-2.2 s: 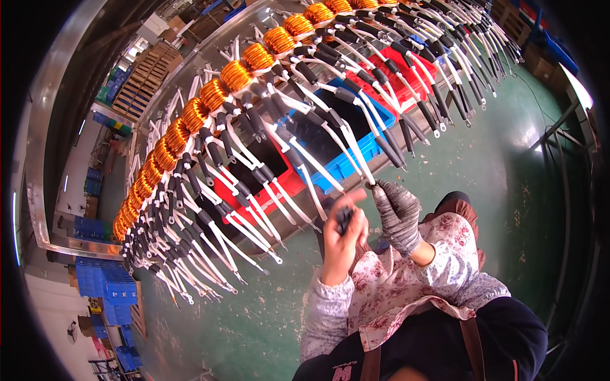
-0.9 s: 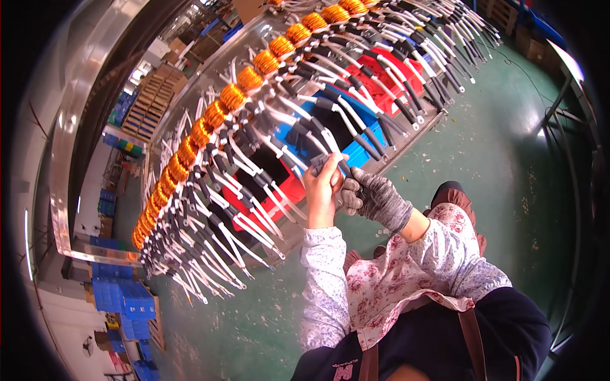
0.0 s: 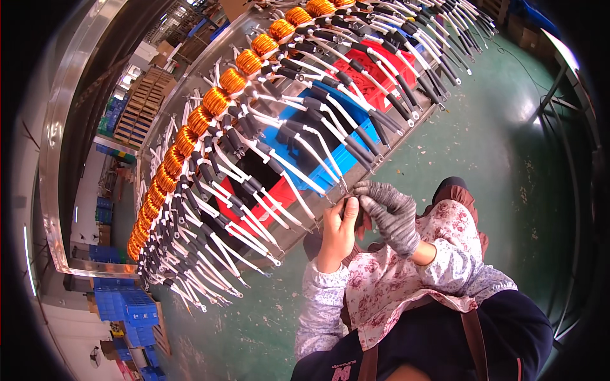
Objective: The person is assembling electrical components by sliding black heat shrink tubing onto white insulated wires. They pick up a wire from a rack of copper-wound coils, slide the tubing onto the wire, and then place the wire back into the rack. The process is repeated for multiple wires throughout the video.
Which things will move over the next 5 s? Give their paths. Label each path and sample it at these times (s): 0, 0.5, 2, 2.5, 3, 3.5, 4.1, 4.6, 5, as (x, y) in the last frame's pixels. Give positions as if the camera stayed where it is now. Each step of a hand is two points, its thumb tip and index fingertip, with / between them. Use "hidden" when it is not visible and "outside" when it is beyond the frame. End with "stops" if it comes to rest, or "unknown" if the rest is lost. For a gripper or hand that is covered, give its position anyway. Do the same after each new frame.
bunch of black heat shrink tubes: (351, 211) (315, 161) (308, 159) (308, 160) (301, 175) (304, 172) (305, 172) (305, 188) (335, 198)
black heat shrink tube: (357, 193) (371, 195) (348, 208) (344, 212) (346, 196) (342, 191) (333, 182) (347, 155) (337, 171)
white insulated wire: (326, 150) (328, 151) (331, 164) (332, 166) (325, 177) (325, 172) (315, 158) (324, 136) (319, 144)
left hand: (350, 196)/(364, 208) (324, 151)/(332, 154) (325, 150)/(332, 154) (324, 151)/(331, 155) (317, 166)/(322, 173) (320, 165)/(326, 171) (320, 164)/(327, 169) (283, 175)/(315, 180) (322, 189)/(340, 192)
right hand: (366, 201)/(361, 190) (366, 195)/(357, 202) (359, 205)/(345, 211) (355, 207)/(341, 211) (350, 196)/(347, 189) (346, 188)/(338, 198) (346, 177)/(339, 198) (369, 153)/(357, 163) (355, 204)/(359, 188)

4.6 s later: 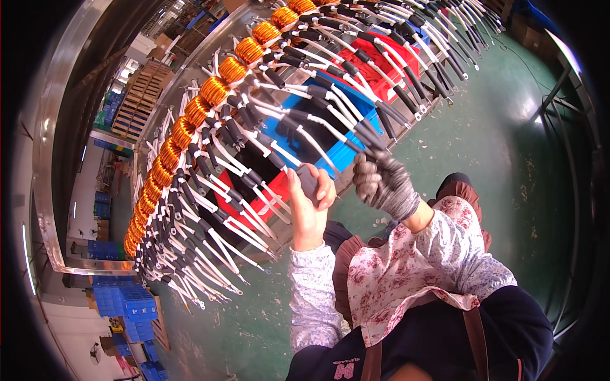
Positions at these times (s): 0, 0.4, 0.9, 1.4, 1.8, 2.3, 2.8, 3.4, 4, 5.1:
bunch of black heat shrink tubes: (308, 182) (340, 193) (302, 167) (307, 159) (307, 158) (305, 165) (305, 163) (305, 167) (337, 210) (292, 185)
black heat shrink tube: (356, 148) (348, 167) stops
black heat shrink tube: hidden hidden hidden (366, 202) (364, 180) (358, 187) (343, 178) (337, 176) stops
white insulated wire: (315, 147) (315, 147) (315, 147) (340, 172) (340, 166) (336, 170) (319, 153) (309, 148) (313, 144) (313, 144)
left hand: (284, 168)/(318, 174) (327, 184)/(345, 187) (309, 157)/(316, 152) (321, 149)/(335, 151) (322, 148)/(335, 154) (320, 155)/(332, 161) (319, 152)/(332, 160) (319, 156)/(332, 159) (323, 194)/(332, 166) (301, 174)/(302, 166)
right hand: (375, 147)/(363, 157) (361, 200)/(365, 183) (379, 192)/(374, 192) (369, 203)/(359, 203) (359, 184)/(361, 173) (351, 185)/(349, 189) (349, 166)/(341, 185) (350, 169)/(350, 190) (356, 214)/(367, 209) (360, 212)/(347, 224)

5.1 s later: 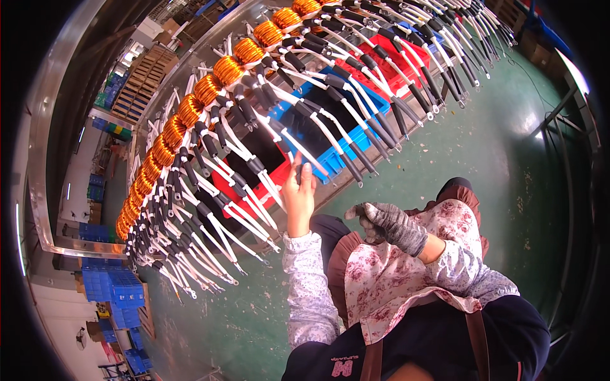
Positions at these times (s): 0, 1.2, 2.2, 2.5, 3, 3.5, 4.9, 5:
bunch of black heat shrink tubes: (298, 173) hidden (299, 179) (309, 196) (306, 182) (303, 169) stops
black heat shrink tube: (355, 211) (358, 207) (338, 177) stops
black heat shrink tube: hidden hidden hidden hidden (384, 195) (367, 217) (353, 192) (352, 192)
white insulated wire: (306, 163) (306, 163) (306, 163) (306, 163) (306, 163) (333, 180) (334, 175) (336, 175)
right hand: (367, 205)/(352, 217) (363, 204)/(351, 211) (349, 168)/(342, 192) (348, 178)/(342, 182) (388, 175)/(383, 170) (366, 215)/(356, 207) (346, 195)/(353, 191) (350, 182)/(350, 195)

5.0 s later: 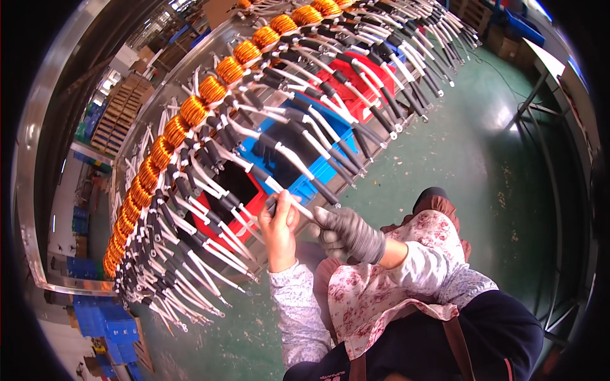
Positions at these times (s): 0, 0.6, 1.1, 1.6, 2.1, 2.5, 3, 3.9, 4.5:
bunch of black heat shrink tubes: (272, 204) (274, 202) (286, 249) (251, 243) (251, 240) (254, 237) (256, 235) hidden hidden
black heat shrink tube: (319, 222) (298, 212) (278, 234) stops
black heat shrink tube: hidden hidden hidden (349, 244) (314, 254) (316, 249) (304, 236) (284, 229) (278, 243)
white insulated wire: (301, 209) (276, 185) (272, 202) stops
white insulated wire: (245, 223) (245, 223) (245, 223) (245, 223) (265, 234) (270, 227) (271, 223) (260, 212) (254, 218)
left hand: (282, 192)/(294, 199) (284, 191)/(297, 197) (264, 242)/(277, 212) (250, 229)/(252, 218) (253, 222)/(272, 221) (260, 217)/(276, 217) (263, 216)/(278, 216) (244, 231)/(256, 212) (252, 236)/(228, 223)
right hand: (317, 212)/(319, 223) (315, 200)/(316, 221) (313, 232)/(315, 206) (343, 225)/(335, 224) (321, 255)/(311, 255) (320, 247)/(312, 250) (304, 230)/(306, 235) (297, 225)/(293, 243) (319, 246)/(316, 235)

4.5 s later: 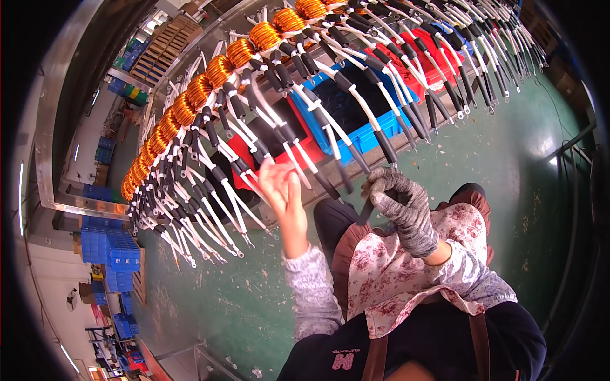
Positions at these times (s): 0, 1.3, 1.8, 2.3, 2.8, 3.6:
black heat shrink tube: (367, 210) (359, 202) (346, 191) (348, 190) (333, 179) (320, 190)
white insulated wire: (294, 162) (320, 165) (319, 164) (320, 165) (309, 153) (299, 161)
left hand: (301, 174)/(277, 156) (305, 155)/(311, 146) (306, 154)/(313, 148) (307, 157)/(314, 151) (307, 155)/(314, 151) (304, 200)/(293, 178)
right hand: (375, 199)/(372, 188) (364, 202)/(350, 206) (345, 183)/(341, 182) (353, 182)/(340, 195) (343, 173)/(331, 191) (378, 187)/(370, 193)

